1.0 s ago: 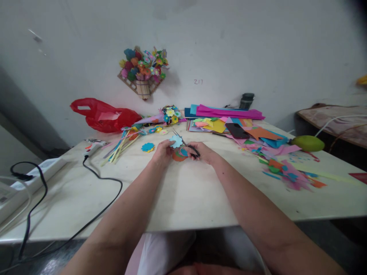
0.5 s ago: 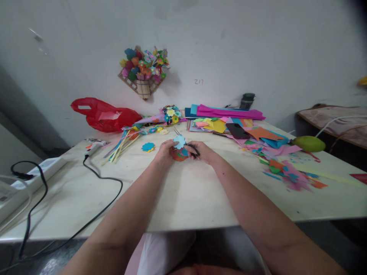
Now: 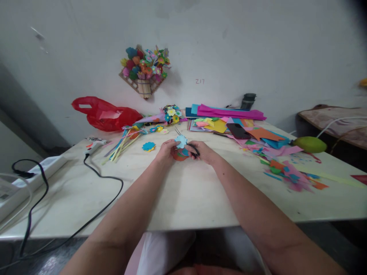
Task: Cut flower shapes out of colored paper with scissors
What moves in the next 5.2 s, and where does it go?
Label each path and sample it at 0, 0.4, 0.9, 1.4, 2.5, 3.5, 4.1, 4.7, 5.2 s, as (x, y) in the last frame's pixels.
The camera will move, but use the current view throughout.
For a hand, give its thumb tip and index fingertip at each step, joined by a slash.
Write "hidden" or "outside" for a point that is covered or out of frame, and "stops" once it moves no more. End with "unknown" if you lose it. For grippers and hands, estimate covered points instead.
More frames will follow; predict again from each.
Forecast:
black-handled scissors: (188, 145) (188, 145) (188, 145) (189, 145) (190, 147) (190, 147) (190, 147) (195, 141) (192, 141)
light blue paper flower: (181, 141) (180, 141) (180, 142) (180, 143) (181, 147) (181, 147) (181, 147) (183, 151) (184, 151)
left hand: (180, 143)/(178, 141) (179, 142)/(176, 142) (179, 143)/(177, 142) (179, 144)/(174, 144) (180, 148)/(176, 147) (180, 148)/(175, 147) (180, 148)/(174, 148) (183, 151)/(180, 150) (184, 151)/(180, 150)
right hand: (185, 147)/(186, 150) (184, 147)/(186, 150) (184, 148)/(186, 150) (185, 147)/(187, 150) (187, 149)/(190, 153) (187, 150)/(190, 153) (186, 151)/(189, 153) (189, 148)/(190, 141) (189, 150)/(188, 143)

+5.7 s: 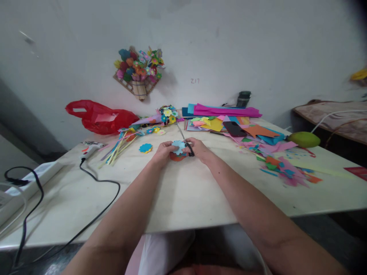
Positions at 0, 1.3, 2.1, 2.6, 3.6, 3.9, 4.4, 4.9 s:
black-handled scissors: (187, 143) (194, 141) (196, 148) stops
right hand: (182, 150)/(183, 143) (190, 146)/(195, 144) (194, 147)/(195, 147) (185, 147)/(184, 146) (186, 145)/(186, 149) (185, 147)/(185, 149) (185, 144)/(186, 147) (193, 142)/(193, 143)

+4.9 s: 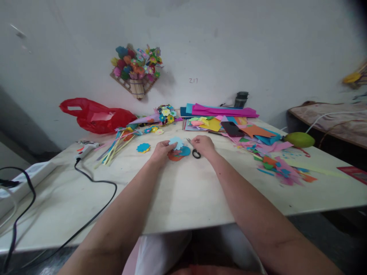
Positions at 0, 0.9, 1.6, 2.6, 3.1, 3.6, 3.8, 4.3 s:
right hand: (191, 142)/(191, 143) (183, 144)/(185, 148) stops

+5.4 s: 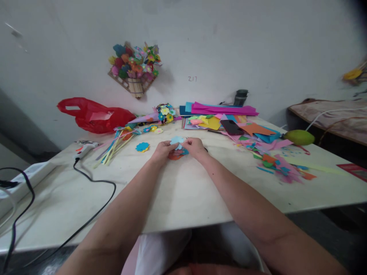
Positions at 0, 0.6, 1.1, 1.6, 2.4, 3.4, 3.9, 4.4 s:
black-handled scissors: (193, 148) (193, 148) (196, 144) (191, 139) (186, 146) stops
light blue paper flower: (177, 142) (173, 141) stops
left hand: (180, 145)/(180, 145) (177, 142)/(175, 144) (173, 140)/(173, 142) (171, 139)/(172, 140) (173, 141)/(173, 141) stops
right hand: (181, 144)/(183, 147) (199, 149)/(199, 145) (199, 147)/(197, 143) (186, 139)/(187, 142) (182, 149)/(188, 153) stops

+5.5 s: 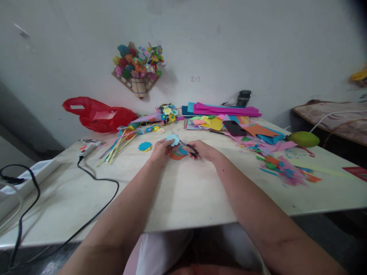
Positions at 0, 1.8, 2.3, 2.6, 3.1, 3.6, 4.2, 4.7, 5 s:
black-handled scissors: (186, 146) (186, 141) (194, 137) (191, 138) (191, 138) (191, 141) (188, 144) stops
light blue paper flower: (173, 140) (177, 140) (182, 147) (183, 150) (179, 145) (177, 142) (174, 140) stops
left hand: (174, 141)/(175, 140) (178, 139)/(176, 141) (182, 148)/(181, 148) (184, 151)/(184, 151) (181, 146)/(181, 146) (179, 143)/(179, 143) (176, 141)/(176, 140) stops
right hand: (182, 148)/(186, 153) (179, 142)/(183, 147) (187, 142)/(189, 137) (187, 145)/(186, 138) (187, 145)/(187, 138) (187, 144)/(189, 147) (185, 147)/(190, 153) stops

